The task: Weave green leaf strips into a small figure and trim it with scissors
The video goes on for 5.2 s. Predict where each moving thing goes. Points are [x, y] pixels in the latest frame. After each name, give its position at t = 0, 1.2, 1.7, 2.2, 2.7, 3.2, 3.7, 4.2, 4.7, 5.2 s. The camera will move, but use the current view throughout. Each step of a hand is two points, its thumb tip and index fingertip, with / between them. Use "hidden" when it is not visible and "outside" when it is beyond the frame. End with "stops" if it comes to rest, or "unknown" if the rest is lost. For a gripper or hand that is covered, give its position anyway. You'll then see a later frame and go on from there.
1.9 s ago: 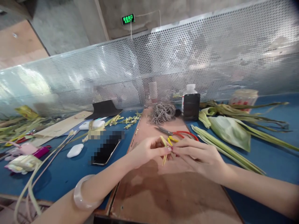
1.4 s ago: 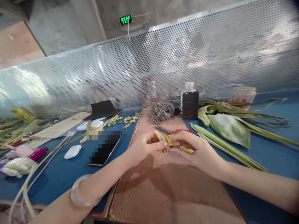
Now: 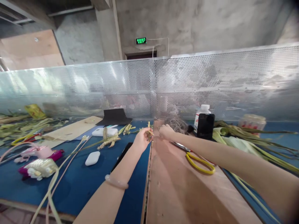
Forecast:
small woven leaf figure: [149, 133] [155, 130] [124, 103] [134, 107] [144, 146] [133, 155] [129, 161] [131, 167] [168, 159] [181, 152]
red and yellow handled scissors: [194, 156] [194, 156] [194, 156] [194, 156] [197, 154] [204, 157] [188, 174] [177, 167] [193, 152] [202, 148]
tangled pile of grey string: [176, 126] [174, 127] [170, 124] [167, 118] [173, 119] stops
short piece of grey string: hidden [163, 130] [148, 104] [155, 113] [158, 144] [150, 149] [146, 151] [145, 155] [157, 137] hidden
left hand: [149, 130]/[149, 129] [155, 129]/[156, 129] [125, 105]/[121, 108] [131, 111]/[128, 113] [146, 143]/[148, 141] [136, 151]/[136, 150] [132, 157]/[131, 159] [137, 166]/[137, 171] [169, 164]/[176, 167] [184, 158]/[189, 161]
right hand: [158, 136]/[158, 132] [181, 143]/[177, 134] [170, 118]/[171, 114] [173, 120]/[173, 116] [199, 162]/[200, 160] [194, 157]/[201, 165] [177, 162]/[182, 183] [167, 155]/[172, 176] [180, 140]/[178, 163] [191, 140]/[188, 165]

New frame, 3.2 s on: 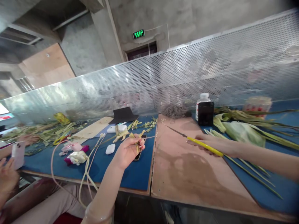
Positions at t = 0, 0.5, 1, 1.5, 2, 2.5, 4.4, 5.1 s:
small woven leaf figure: [137, 142] [133, 146] [135, 150] [160, 143] [171, 137] [171, 139] [150, 125] [173, 133]
red and yellow handled scissors: [194, 141] [175, 152] [167, 147] [176, 136] [184, 134] [183, 133] [191, 133] [200, 126]
short piece of grey string: [149, 138] [145, 139] [145, 141] [152, 128] hidden hidden [156, 126] [179, 133]
left hand: [139, 139]/[138, 138] [136, 144]/[135, 145] [139, 149]/[140, 152] [162, 146]/[166, 147] [173, 141]/[177, 143] [174, 141]/[176, 145] [154, 125]/[154, 128] [177, 134]/[178, 135]
right hand: [188, 142]/[196, 148] [171, 145]/[176, 160] [163, 141]/[168, 155] [173, 129]/[171, 146] [183, 128]/[180, 147] [181, 126]/[176, 143] [189, 133]/[194, 135] [189, 132]/[188, 136]

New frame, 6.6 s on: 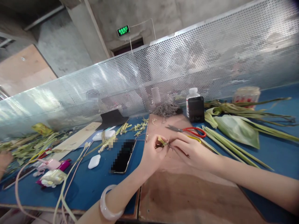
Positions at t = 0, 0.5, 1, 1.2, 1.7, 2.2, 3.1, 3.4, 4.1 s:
small woven leaf figure: [163, 142] [165, 144] [166, 143] [166, 140] [166, 139] [166, 141] [166, 139] [165, 140] [162, 149]
short piece of grey string: [152, 139] [145, 140] [143, 140] [142, 139] [142, 139] [143, 139] [142, 140] [141, 140] [143, 142]
left hand: [169, 145]/[167, 142] [173, 149]/[171, 142] [173, 148]/[168, 143] [170, 143]/[166, 140] [167, 141]/[164, 140] [169, 144]/[168, 139] [169, 142]/[166, 139] [168, 141]/[166, 138] [168, 143]/[166, 144]
right hand: [175, 148]/[170, 151] [176, 145]/[173, 150] [177, 147]/[172, 147] [177, 148]/[169, 144] [177, 144]/[171, 144] [176, 146]/[172, 151] [179, 148]/[171, 144] [179, 150]/[173, 151] [178, 154]/[173, 156]

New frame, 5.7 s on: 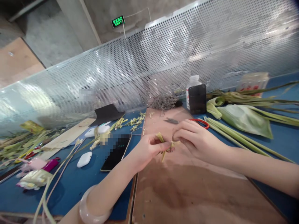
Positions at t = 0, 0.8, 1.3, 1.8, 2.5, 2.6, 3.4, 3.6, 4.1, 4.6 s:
left hand: [172, 145]/[171, 144] [171, 142]/[171, 141] [169, 138]/[168, 137] [169, 139]/[169, 137] [171, 139]/[168, 139] [169, 138]/[166, 139] [170, 135]/[166, 137] [170, 136]/[167, 139] [168, 136]/[167, 139] [161, 141]/[169, 140]
right hand: [178, 137]/[176, 143] [179, 135]/[175, 139] [176, 141]/[173, 147] [177, 148]/[171, 152] [176, 148]/[174, 150] [176, 148]/[174, 149] [175, 145]/[175, 146] [174, 149]/[174, 150] [177, 149]/[171, 151] [177, 150]/[171, 154]

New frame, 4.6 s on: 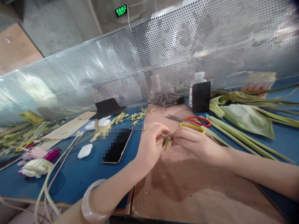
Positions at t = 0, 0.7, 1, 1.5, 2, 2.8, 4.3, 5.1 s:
small woven leaf figure: [167, 140] [168, 131] [170, 129] [170, 129] [170, 131] [175, 134] [169, 134] [170, 136]
left hand: [163, 136]/[172, 135] [166, 135]/[174, 134] [169, 136]/[175, 137] [167, 137]/[175, 138] [167, 135]/[173, 136] [169, 137]/[176, 138] [167, 133]/[167, 132] [173, 134]/[173, 134]
right hand: [179, 145]/[173, 149] [178, 138]/[170, 142] [179, 136]/[173, 139] [179, 139]/[172, 142] [178, 134]/[172, 138] [177, 132]/[179, 141] [178, 139]/[173, 140] unknown

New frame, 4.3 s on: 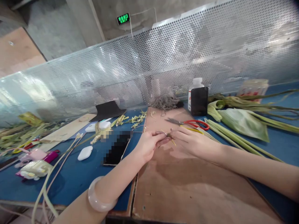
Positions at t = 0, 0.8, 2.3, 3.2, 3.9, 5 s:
small woven leaf figure: [169, 137] [170, 138] [177, 150] [174, 149] [173, 150] [173, 147]
left hand: [167, 135]/[167, 134] [173, 137]/[173, 137] [172, 150]/[175, 152] [172, 156]/[172, 147] [175, 149]/[173, 153] [170, 142]/[170, 149]

